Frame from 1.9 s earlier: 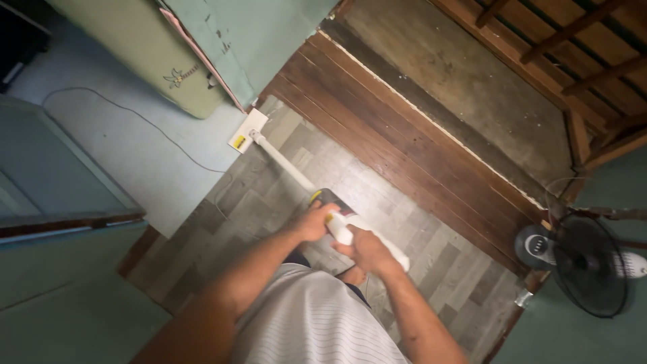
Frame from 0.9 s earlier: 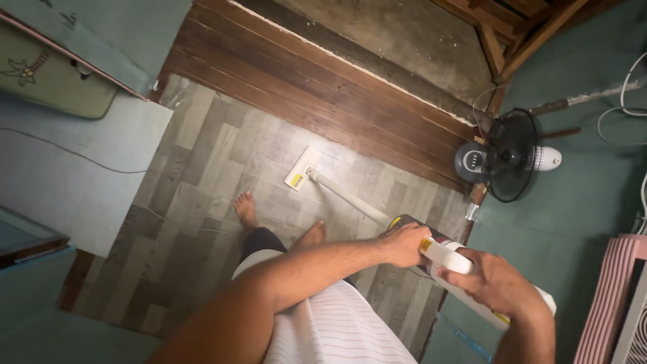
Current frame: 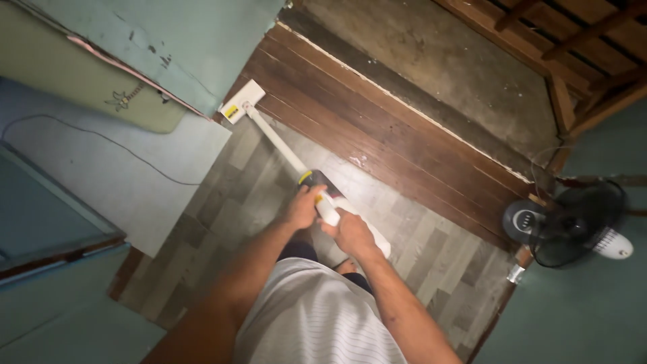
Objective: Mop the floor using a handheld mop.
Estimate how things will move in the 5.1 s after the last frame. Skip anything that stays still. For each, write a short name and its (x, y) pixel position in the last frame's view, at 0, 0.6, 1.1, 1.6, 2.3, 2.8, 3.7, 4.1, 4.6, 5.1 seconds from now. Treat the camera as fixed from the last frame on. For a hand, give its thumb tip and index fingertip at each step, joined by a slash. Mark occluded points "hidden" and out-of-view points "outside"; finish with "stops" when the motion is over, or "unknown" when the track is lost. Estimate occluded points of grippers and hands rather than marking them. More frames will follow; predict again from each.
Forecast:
white stick mop/vacuum with yellow accents: (308, 179) (409, 211) (483, 282) (442, 175) (450, 84) (545, 92) (546, 47) (518, 32) (517, 27) (529, 24)
left hand: (318, 209)/(327, 188) (426, 253)/(432, 231) (519, 345)/(523, 319) (445, 216)/(455, 195) (441, 130)/(457, 105) (566, 130)/(568, 120) (527, 89)/(545, 82) (500, 71)/(520, 76) (498, 69)/(514, 70) (520, 60)/(535, 65)
right hand: (319, 225)/(333, 216) (438, 275)/(450, 263) (548, 359)/(558, 353) (468, 228)/(466, 222) (468, 112)/(477, 113) (598, 122)/(591, 146) (562, 56)/(559, 82) (536, 40)/(528, 67) (532, 32)/(521, 60) (573, 19)/(552, 59)

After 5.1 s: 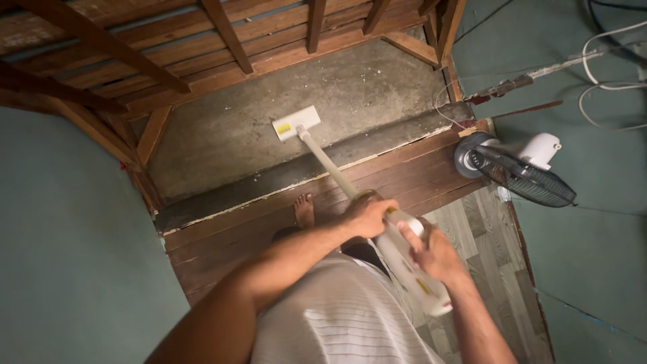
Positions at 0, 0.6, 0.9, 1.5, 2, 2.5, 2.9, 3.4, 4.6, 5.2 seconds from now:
white stick mop/vacuum with yellow accents: (362, 197) (383, 191) (403, 183) (502, 211) (532, 313) (516, 278) (508, 273) (389, 352) outside outside
left hand: (384, 222)/(396, 209) (402, 221)/(409, 202) (417, 210)/(420, 198) (476, 248)/(485, 228) (499, 351)/(499, 339) (477, 295)/(478, 293) (467, 266)/(472, 274) (350, 352)/(351, 354) outside (456, 354)/(456, 362)
right hand: (398, 224)/(408, 225) (406, 227)/(426, 222) (440, 207)/(445, 213) (535, 252)/(525, 260) (564, 362)/outside (533, 316)/(500, 315) (503, 274)/(483, 282) outside outside outside

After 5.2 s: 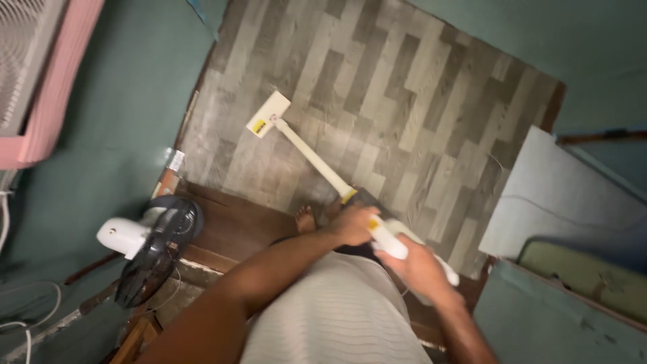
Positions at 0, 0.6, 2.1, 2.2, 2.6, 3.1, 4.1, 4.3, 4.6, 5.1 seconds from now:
white stick mop/vacuum with yellow accents: (352, 197) (334, 96) outside (467, 14) (574, 101) (569, 54) outside outside outside outside
left hand: (376, 232)/(379, 216) (354, 130)/(354, 110) (431, 48)/(438, 33) (472, 68)/(481, 56) (591, 148)/(594, 141) (597, 100)/(593, 90) outside outside (590, 5)/outside outside
right hand: (381, 254)/(391, 241) (374, 124)/(375, 133) (457, 20)/(457, 28) (505, 41)/(501, 48) (635, 131)/(630, 145) (637, 84)/(636, 92) outside outside outside outside

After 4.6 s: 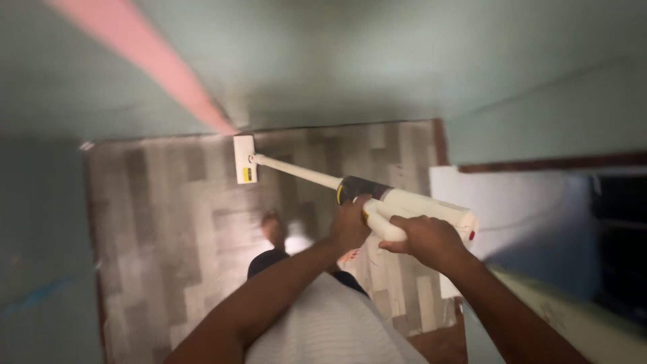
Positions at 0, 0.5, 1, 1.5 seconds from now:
white stick mop/vacuum with yellow accents: (345, 188) (491, 232) (515, 264) (550, 231)
left hand: (372, 218)/(370, 196) (496, 265)/(504, 247) (519, 304)/(526, 294) (554, 274)/(560, 264)
right hand: (382, 248)/(392, 228) (508, 288)/(521, 278) (561, 318)/(573, 297) (592, 284)/(591, 287)

